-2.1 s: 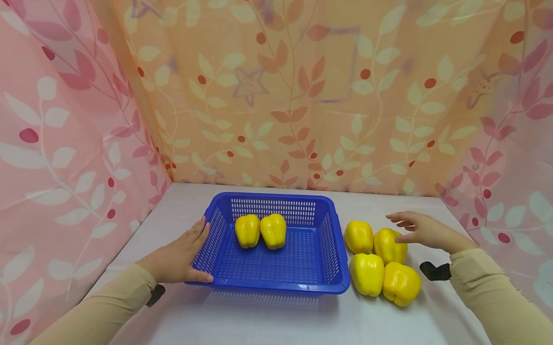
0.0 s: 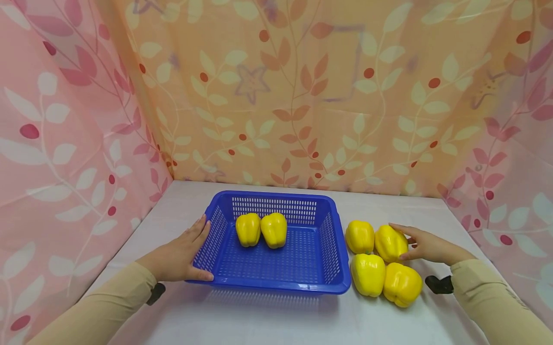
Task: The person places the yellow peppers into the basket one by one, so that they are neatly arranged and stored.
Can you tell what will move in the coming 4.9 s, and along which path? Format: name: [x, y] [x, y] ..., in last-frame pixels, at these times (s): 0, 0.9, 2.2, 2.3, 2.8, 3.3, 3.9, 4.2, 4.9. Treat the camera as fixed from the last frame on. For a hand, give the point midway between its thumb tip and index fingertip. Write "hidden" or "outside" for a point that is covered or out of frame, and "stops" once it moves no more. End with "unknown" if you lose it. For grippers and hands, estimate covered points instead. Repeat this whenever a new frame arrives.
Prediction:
yellow bell pepper: [391, 243] [391, 242] [392, 219] [391, 217] [379, 208] [363, 203] [342, 202] [331, 204] [311, 208]
right hand: [394, 243] [394, 242] [397, 218] [396, 216] [382, 208] [364, 202] [342, 202] [329, 204] [311, 207]

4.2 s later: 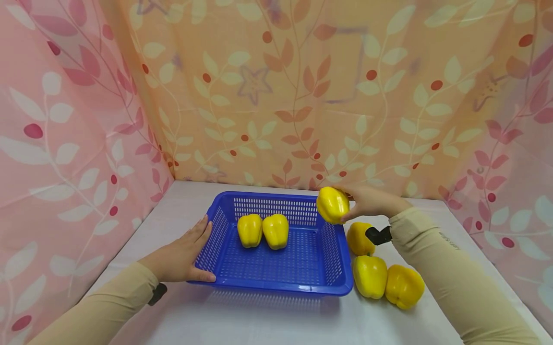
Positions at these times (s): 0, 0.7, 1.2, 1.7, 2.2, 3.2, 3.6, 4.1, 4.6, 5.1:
yellow bell pepper: [333, 205] [314, 209] [303, 212] [300, 216] [299, 220] [296, 227] [296, 227] [297, 229] [297, 230] [299, 233]
right hand: [331, 206] [313, 208] [304, 212] [300, 216] [298, 219] [295, 226] stops

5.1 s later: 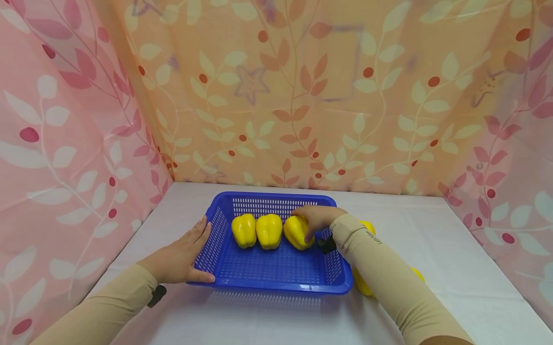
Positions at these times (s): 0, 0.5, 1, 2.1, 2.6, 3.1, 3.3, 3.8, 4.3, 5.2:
right hand: [296, 229] [296, 226] [297, 213] [317, 202] [337, 203] [357, 208] [367, 214] [386, 231] [396, 249] [398, 279]

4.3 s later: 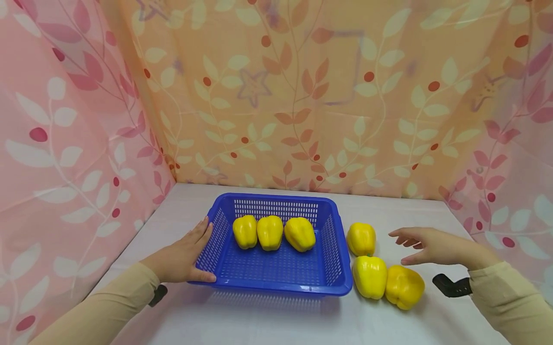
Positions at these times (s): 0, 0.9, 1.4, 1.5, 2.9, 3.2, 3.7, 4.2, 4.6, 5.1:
yellow bell pepper: [404, 287] [404, 287] [403, 287] [403, 287] [403, 275] [403, 274] [401, 271] [403, 269] [404, 262] [401, 249]
right hand: [395, 251] [397, 281] [401, 282] [401, 282] [405, 275] [404, 274] [402, 272] [404, 270] [405, 262] [403, 250]

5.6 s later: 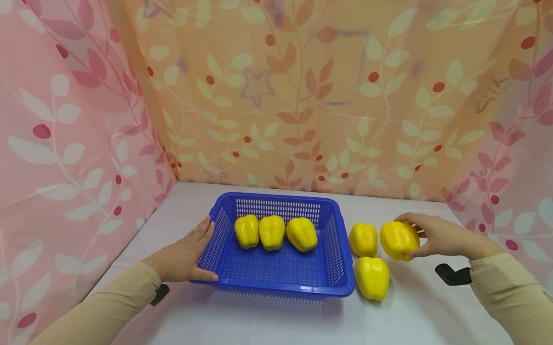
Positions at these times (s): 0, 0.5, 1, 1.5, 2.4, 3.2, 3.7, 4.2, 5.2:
yellow bell pepper: [399, 241] [387, 234] [371, 227] [349, 223] [308, 223] [274, 234] [256, 242] [248, 253] [248, 262]
right hand: [401, 242] [389, 235] [372, 228] [350, 224] [309, 224] [274, 233] [254, 242] [245, 253] [246, 263]

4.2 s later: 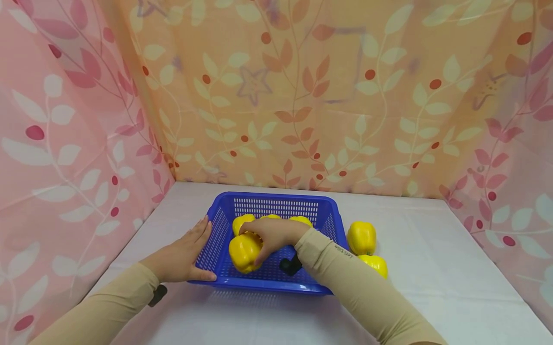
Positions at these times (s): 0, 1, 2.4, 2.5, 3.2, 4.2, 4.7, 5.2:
right hand: [243, 252] [244, 263] [243, 264] [244, 263] [249, 250] [269, 234] [286, 225] [310, 220]

